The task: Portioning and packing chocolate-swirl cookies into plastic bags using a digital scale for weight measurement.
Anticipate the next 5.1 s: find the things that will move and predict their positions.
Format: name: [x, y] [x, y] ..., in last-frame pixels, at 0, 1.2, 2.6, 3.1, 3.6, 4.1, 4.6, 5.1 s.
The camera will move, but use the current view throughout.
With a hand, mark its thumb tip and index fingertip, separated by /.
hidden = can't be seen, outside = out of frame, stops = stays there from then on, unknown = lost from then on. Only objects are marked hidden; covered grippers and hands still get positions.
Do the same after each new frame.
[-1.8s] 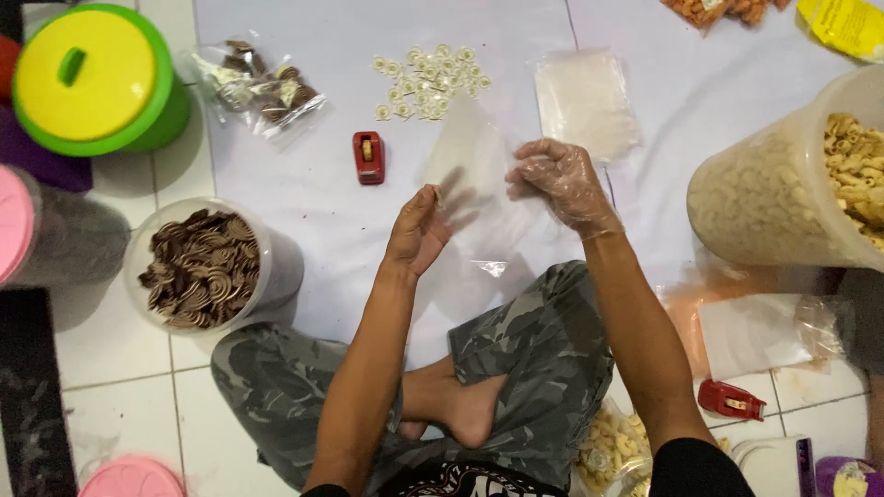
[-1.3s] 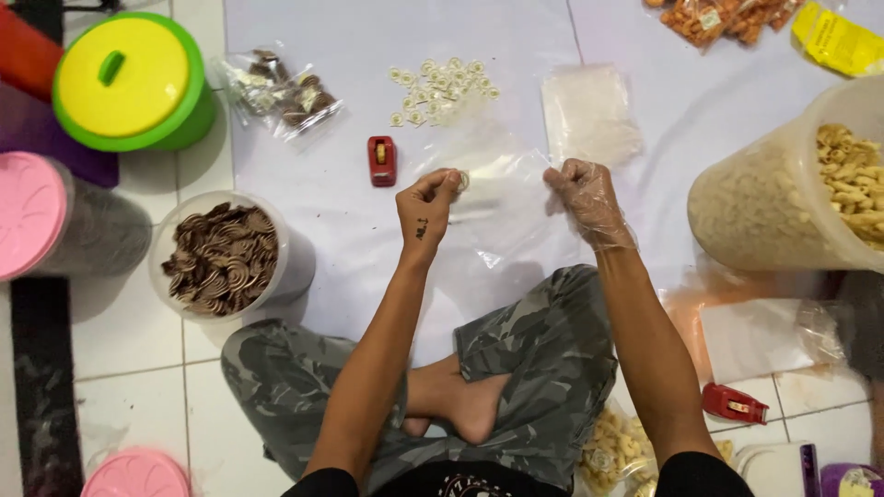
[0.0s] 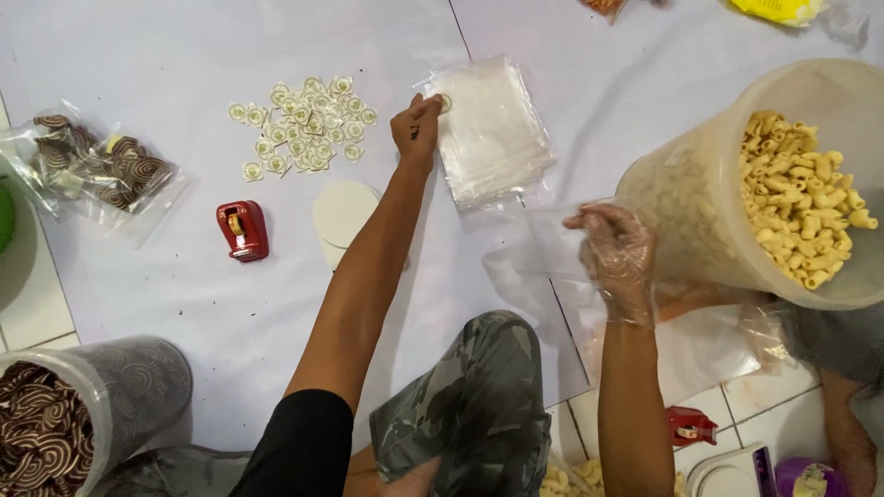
clear plastic bag: [552, 255] [335, 388] [320, 344] [292, 382] [263, 390] [287, 416] [294, 404] [291, 407]
small round label: [442, 102] [278, 428] hidden hidden hidden hidden [267, 387] [274, 381]
left hand: [439, 102]/[444, 105] [270, 427]/[281, 420] [254, 397]/[289, 382] [283, 380]/[281, 385] [274, 395]/[277, 403] [217, 404]/[263, 394] [263, 401]/[248, 377] [243, 379]/[209, 347]
right hand: [589, 217]/[581, 215] [282, 408]/[290, 383] [387, 305]/[392, 314] [296, 411]/[306, 357] [292, 406]/[302, 378] [306, 393]/[310, 386] [323, 381]/[328, 398] [313, 385]/[317, 393]

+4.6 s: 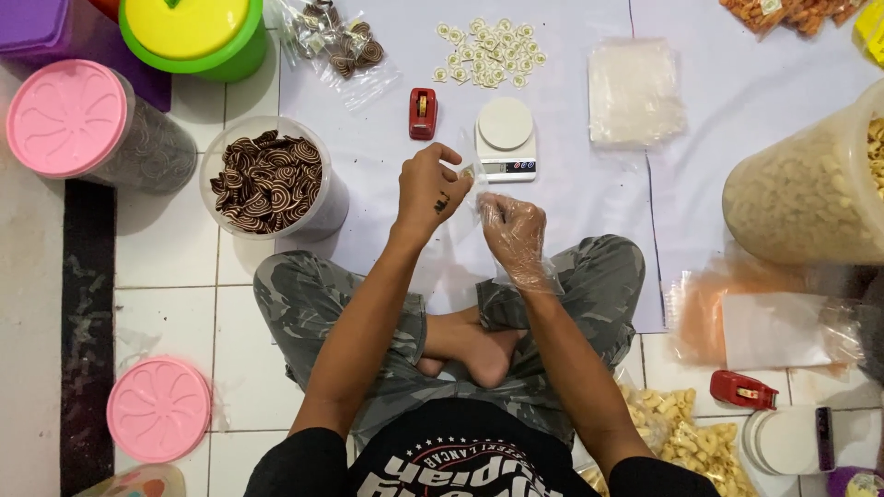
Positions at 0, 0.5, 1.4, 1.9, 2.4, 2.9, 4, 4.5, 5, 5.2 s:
clear plastic bag: [470, 204] [466, 207] [455, 202] [411, 195] [381, 197] hidden [374, 203] [358, 188] stops
left hand: [463, 181]/[455, 165] [461, 156]/[431, 140] [444, 189]/[442, 156] [401, 185]/[371, 165] [365, 184]/[361, 183] [357, 184]/[362, 201] [347, 180]/[346, 179] [335, 194]/[341, 195] stops
right hand: [490, 200]/[486, 218] [483, 199]/[480, 211] [463, 186]/[463, 185] [420, 162]/[425, 167] [389, 163]/[402, 157] [289, 194]/[267, 191] [281, 147]/[269, 145] [260, 199]/[233, 162] [256, 209]/[237, 183] [264, 218]/[229, 171]

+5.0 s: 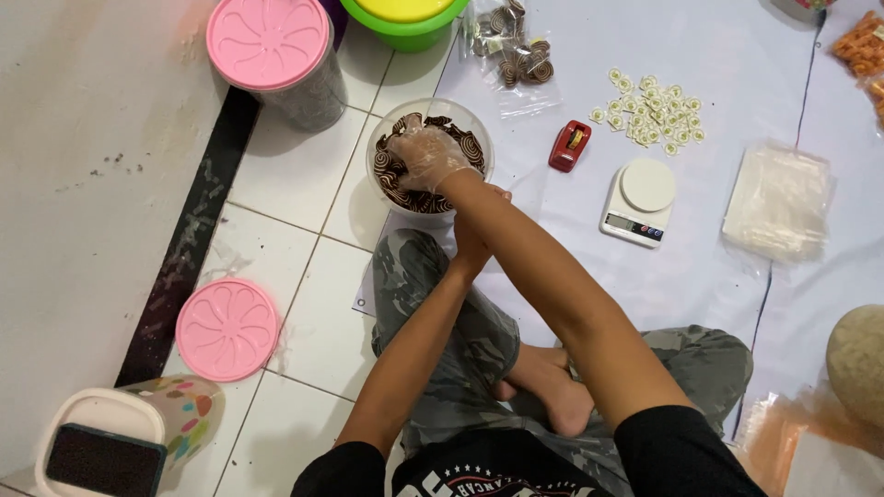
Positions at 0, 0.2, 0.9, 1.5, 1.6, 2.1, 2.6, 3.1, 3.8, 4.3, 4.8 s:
clear plastic bag: [518, 200] [518, 200] [522, 202] [509, 225] [507, 224] [505, 225] [522, 218] [530, 223] [519, 222] [522, 219] [536, 188]
handful of chocolate-swirl cookies: hidden hidden hidden [450, 138] [451, 137] [458, 128] [537, 178] [542, 204] hidden hidden [541, 194]
left hand: [492, 199]/[497, 203] [489, 200]/[495, 205] [491, 200]/[497, 206] [495, 193]/[497, 193] [496, 194]/[498, 195] [493, 194]/[494, 194] [496, 192]/[498, 190] [508, 196]/[527, 189] [503, 196]/[502, 177] [514, 184]/[515, 163] [495, 170]/[498, 149]
right hand: [404, 185]/[396, 155] [410, 197]/[396, 142] [412, 184]/[394, 156] [444, 155]/[436, 134] [444, 149]/[435, 131] [459, 127]/[448, 117] [549, 186]/[536, 175] [542, 213]/[537, 202] [513, 184]/[519, 181] [529, 202]/[544, 173] [545, 168]/[543, 166]

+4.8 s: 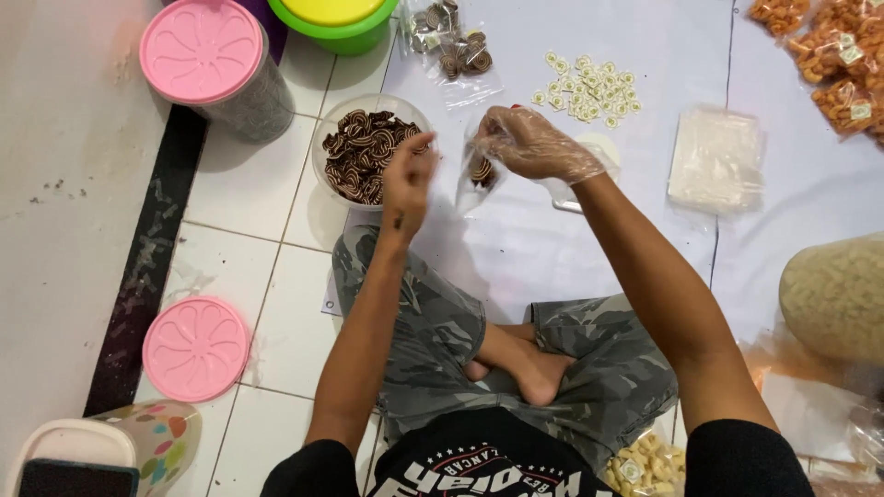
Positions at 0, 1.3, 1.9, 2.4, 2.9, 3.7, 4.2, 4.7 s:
clear plastic bag: [477, 166] [358, 157] [427, 128] [359, 155] [534, 123] [607, 192] [586, 186] [561, 197]
handful of chocolate-swirl cookies: [482, 171] [354, 193] [420, 156] [361, 181] [514, 158] [606, 211] [563, 204] [540, 214]
left hand: [432, 151]/[435, 131] [305, 161]/[332, 145] [380, 142]/[405, 118] [312, 146]/[344, 132] [467, 148]/[505, 130] [582, 175]/[586, 170] [557, 189]/[563, 189] [526, 186]/[546, 183]
right hand: [481, 145]/[481, 144] [415, 128]/[415, 130] [453, 64]/[436, 61] [418, 146]/[412, 137] [517, 170]/[529, 146] [607, 205]/[604, 199] [614, 146]/[628, 144] [586, 170]/[584, 180]

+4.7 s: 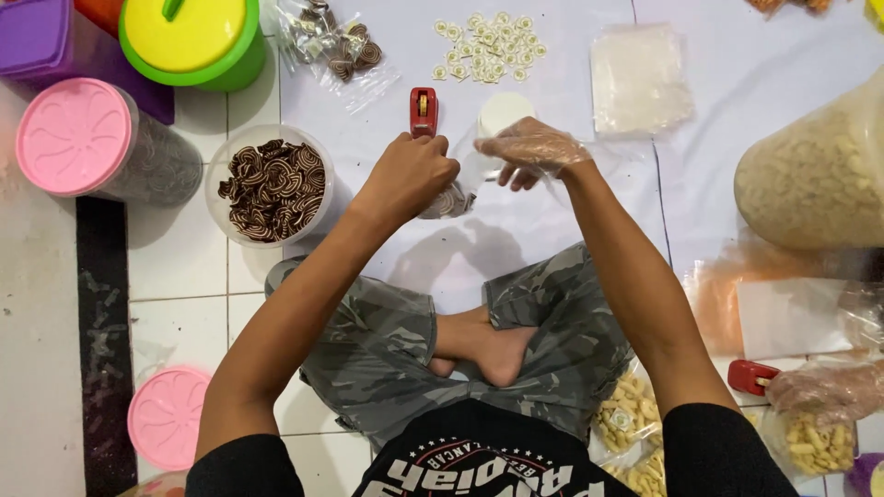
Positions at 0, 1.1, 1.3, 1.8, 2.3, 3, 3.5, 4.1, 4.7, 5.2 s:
clear plastic bag: [463, 179] [513, 156] [507, 135] [516, 124] [510, 130] [508, 128] [508, 128] [505, 184] [473, 194] [427, 190]
handful of chocolate-swirl cookies: [447, 203] [518, 164] [504, 151] [521, 105] [510, 115] [506, 109] [506, 109] [476, 201] [448, 196] [414, 192]
left hand: [427, 178]/[446, 169] [480, 177]/[460, 179] [467, 137]/[466, 152] [487, 154]/[481, 153] [479, 166]/[480, 171] [484, 190]/[457, 173] [477, 197]/[459, 181] [459, 170]/[503, 171] [450, 211]/[457, 186] [417, 193]/[424, 179]
right hand: [478, 145]/[491, 152] [538, 122]/[525, 118] [559, 116]/[560, 105] [543, 151]/[545, 137] [541, 154]/[537, 134] [544, 184]/[570, 140] [541, 140]/[537, 130] [529, 126]/[513, 118] [491, 193]/[485, 178] [434, 182]/[426, 169]

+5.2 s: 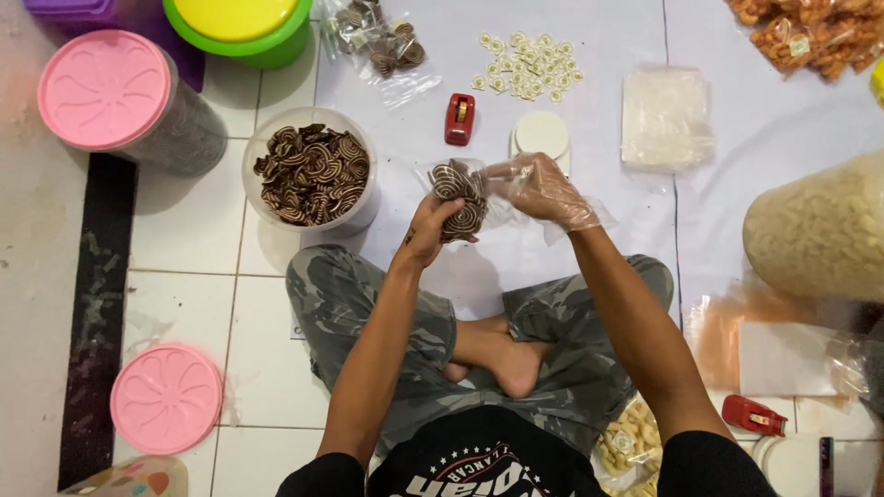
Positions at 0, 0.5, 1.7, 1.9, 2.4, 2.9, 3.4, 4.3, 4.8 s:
clear plastic bag: [472, 197] [444, 193] [434, 204] [443, 207] [450, 179] [551, 131] [556, 124] [555, 128] [548, 107]
handful of chocolate-swirl cookies: [459, 197] [433, 195] [417, 209] [429, 211] [448, 190] [534, 155] [534, 139] [533, 141] [539, 130]
single chocolate-swirl cookie: hidden hidden [448, 113] [367, 133] hidden hidden hidden hidden hidden
left hand: [461, 199]/[465, 186] [438, 197]/[438, 185] [419, 209]/[428, 201] [433, 213]/[444, 206] [418, 179]/[459, 178] [471, 185]/[489, 193] [445, 193]/[452, 196] [464, 203]/[467, 203] [456, 206]/[456, 209]
right hand: [484, 191]/[476, 176] [457, 185]/[454, 164] [453, 98]/[459, 118] [353, 136]/[372, 131] [525, 180]/[574, 89] [555, 127]/[550, 132] [570, 128]/[583, 143] [591, 141]/[599, 161] [560, 103]/[561, 101]

